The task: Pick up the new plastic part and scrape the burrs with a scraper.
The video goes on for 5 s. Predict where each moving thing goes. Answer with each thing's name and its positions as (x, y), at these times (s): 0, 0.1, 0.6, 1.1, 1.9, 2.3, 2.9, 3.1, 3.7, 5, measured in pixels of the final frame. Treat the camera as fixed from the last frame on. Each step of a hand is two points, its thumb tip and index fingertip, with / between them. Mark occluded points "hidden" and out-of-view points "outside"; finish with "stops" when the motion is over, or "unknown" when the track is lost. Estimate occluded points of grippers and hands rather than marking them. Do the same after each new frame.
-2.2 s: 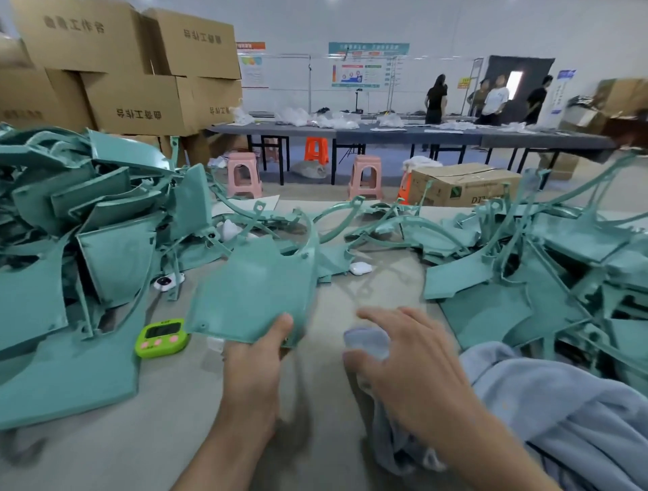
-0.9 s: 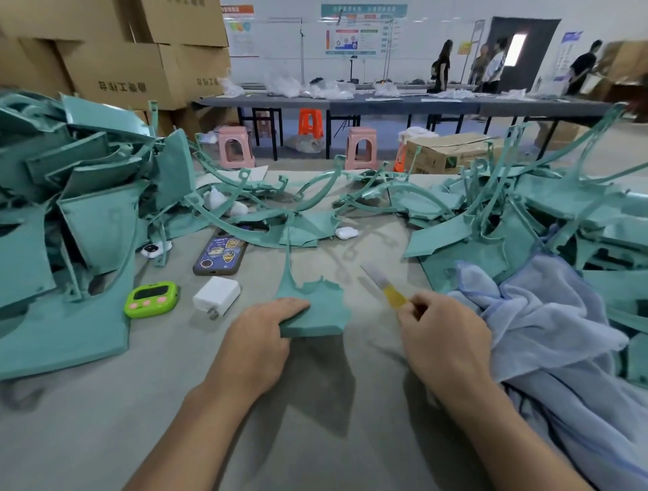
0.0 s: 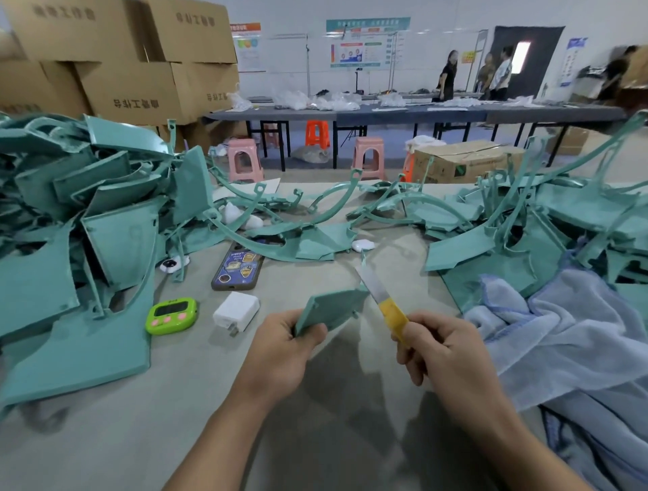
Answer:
teal plastic panel with curved arm: (330, 308) (328, 311) (331, 316) (330, 316) (334, 313) (326, 320) (314, 325) (318, 333) (306, 324) (296, 338)
yellow-handled scraper: (385, 303) (379, 309) (381, 311) (418, 296) (394, 307) (370, 321) (383, 311) (397, 328) (397, 325) (390, 352)
left hand: (324, 323)/(337, 321) (320, 324)/(336, 318) (324, 329)/(339, 322) (320, 330)/(336, 335) (311, 333)/(335, 316) (315, 330)/(333, 329) (299, 363)/(314, 327) (300, 362)/(317, 330) (294, 364)/(304, 332) (271, 356)/(277, 328)
right hand: (402, 328)/(397, 347) (398, 332)/(392, 351) (406, 331)/(408, 357) (435, 323)/(438, 350) (414, 331)/(416, 362) (395, 343)/(394, 363) (398, 348)/(389, 366) (410, 350)/(418, 374) (417, 349)/(418, 372) (411, 361)/(427, 383)

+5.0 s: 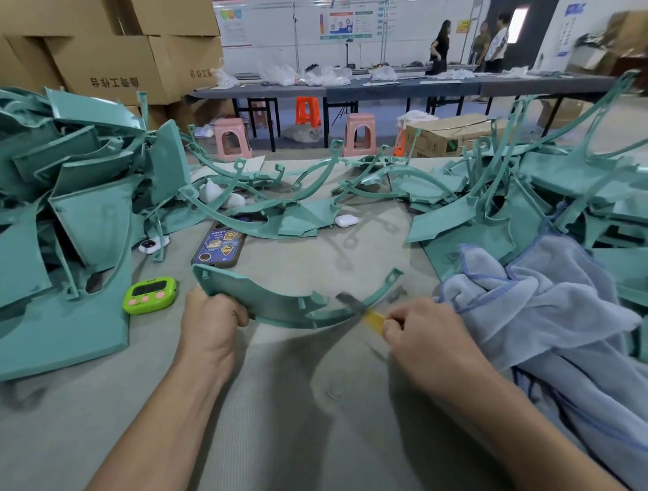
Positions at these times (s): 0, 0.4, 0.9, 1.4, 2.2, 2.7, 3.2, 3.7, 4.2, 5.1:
teal plastic panel with curved arm: (273, 305) (271, 305) (271, 302) (267, 272) (268, 272) (272, 267) (313, 301) (317, 324) (306, 317) (297, 325)
yellow-handled scraper: (368, 315) (394, 296) (369, 314) (410, 258) (414, 267) (423, 251) (387, 260) (405, 244) (365, 280) (367, 289)
left hand: (247, 322)/(254, 295) (247, 323)/(256, 294) (246, 322)/(251, 293) (256, 285)/(253, 263) (257, 287)/(258, 270) (270, 286)/(275, 262) (281, 303)/(289, 262) (290, 321)/(298, 296) (281, 281)/(286, 280) (279, 289)/(286, 292)
right hand: (390, 323)/(404, 344) (414, 303)/(421, 325) (395, 311)/(405, 332) (425, 282)/(416, 306) (429, 287)/(422, 308) (409, 279)/(400, 282) (387, 286)/(373, 291) (397, 273)/(381, 279) (388, 297)/(388, 310) (394, 307)/(397, 326)

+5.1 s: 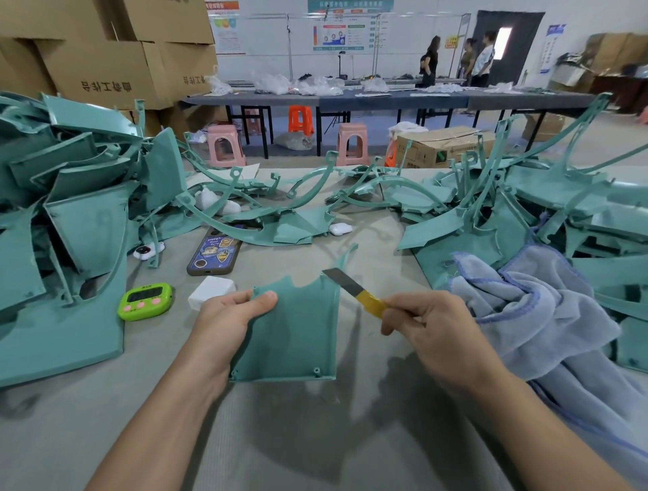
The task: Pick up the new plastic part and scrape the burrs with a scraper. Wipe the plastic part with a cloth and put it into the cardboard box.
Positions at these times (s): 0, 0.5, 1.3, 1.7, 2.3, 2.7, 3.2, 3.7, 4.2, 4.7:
teal plastic panel with curved arm: (294, 331) (291, 331) (293, 338) (295, 305) (340, 381) (297, 323) (283, 312) (263, 299) (280, 319) (341, 282)
yellow-handled scraper: (361, 296) (355, 352) (350, 354) (360, 297) (360, 292) (383, 277) (357, 348) (352, 370) (364, 315) hidden
left hand: (276, 296)/(283, 299) (275, 297)/(279, 294) (279, 303)/(282, 300) (272, 289)/(275, 277) (321, 321)/(330, 319) (272, 294)/(281, 287) (252, 279)/(261, 280) (232, 274)/(238, 270) (256, 286)/(262, 282) (313, 304)/(332, 289)
right hand: (387, 313)/(390, 331) (379, 350)/(375, 361) (380, 346)/(383, 361) (366, 320)/(355, 321) (366, 316)/(354, 321) (402, 299)/(388, 310) (373, 342)/(352, 336) (373, 354)/(348, 351) (374, 310)/(369, 303) (361, 306)/(354, 311)

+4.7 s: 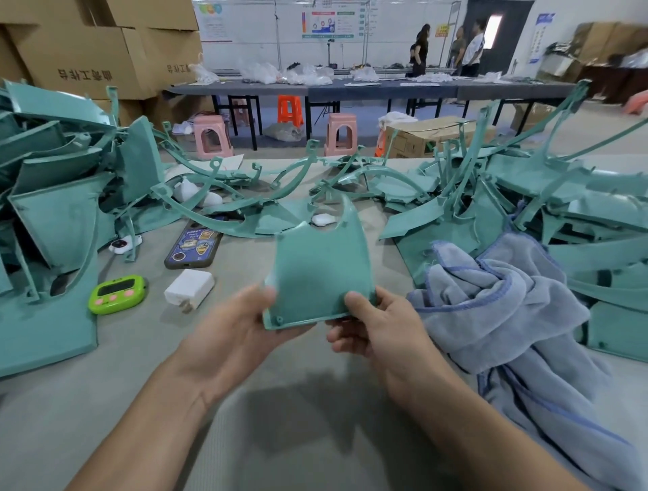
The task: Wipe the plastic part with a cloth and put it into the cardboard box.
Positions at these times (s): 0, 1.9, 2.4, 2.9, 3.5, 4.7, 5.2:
teal plastic panel with curved arm: (320, 271) (308, 323) (283, 326) (260, 329) (278, 360) (321, 338) (295, 317)
light blue cloth: (508, 322) (405, 351) (390, 355) (410, 354) (410, 341) (418, 299) (437, 319)
left hand: (289, 294)/(311, 278) (330, 314)/(351, 305) unknown
right hand: (341, 295)/(334, 301) (358, 266)/(350, 271) (260, 383)/(271, 272) (300, 292)/(309, 293) (305, 315)/(293, 285) (397, 219)/(391, 205) (325, 320)/(312, 309)

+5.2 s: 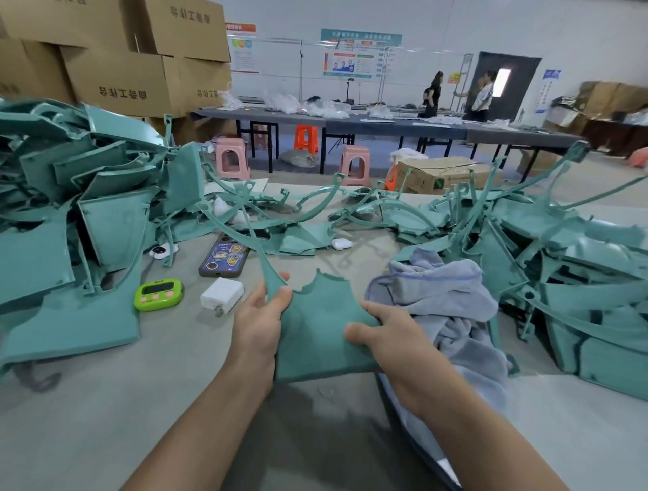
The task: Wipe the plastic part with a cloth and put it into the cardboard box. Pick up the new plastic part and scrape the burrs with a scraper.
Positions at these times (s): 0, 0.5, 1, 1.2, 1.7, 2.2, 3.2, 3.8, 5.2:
teal plastic panel with curved arm: (319, 329) (373, 308) (566, 387) outside hidden hidden hidden hidden hidden
teal plastic panel with curved arm: (307, 238) (307, 238) (307, 238) (307, 238) (307, 238) (307, 238) (307, 238) (307, 238) (291, 237)
left hand: (289, 288)/(292, 274) (361, 314)/(368, 283) (544, 382)/(551, 354) outside unknown
right hand: (346, 334)/(335, 323) (401, 312)/(396, 320) (605, 410)/(597, 399) outside unknown

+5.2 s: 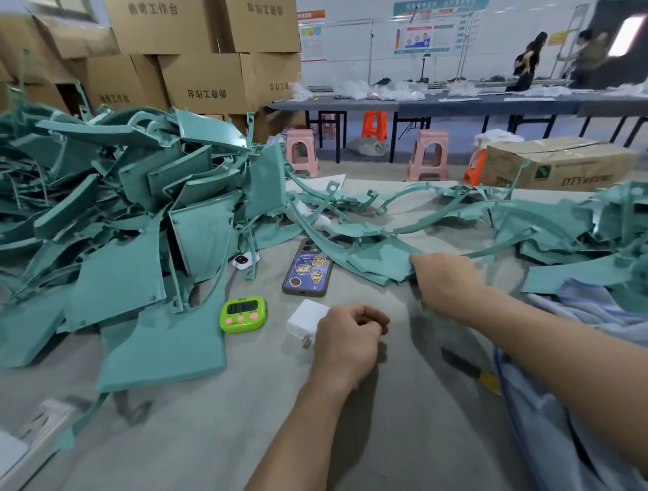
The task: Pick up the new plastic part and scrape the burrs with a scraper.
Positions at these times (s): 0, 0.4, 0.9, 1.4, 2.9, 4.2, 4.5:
yellow-handled scraper: (480, 376) (480, 376) (480, 376) (480, 376) (511, 367) (535, 357) (531, 352)
light blue cloth: (577, 375) (577, 375) (577, 375) outside outside stops
teal plastic panel with curved arm: (390, 259) (406, 244) (382, 303) (389, 330) (424, 363) (430, 372) (433, 371)
left hand: (369, 329)/(389, 324) (374, 319)/(377, 306) (354, 301)/(381, 294) (358, 323)/(367, 331) (386, 345)/(393, 329) stops
right hand: (428, 278)/(423, 276) (428, 241)/(446, 260) (434, 353)/(424, 316) (591, 399)/(577, 355) (517, 386)/(527, 407) (532, 374)/(552, 413) (534, 373)/(536, 395)

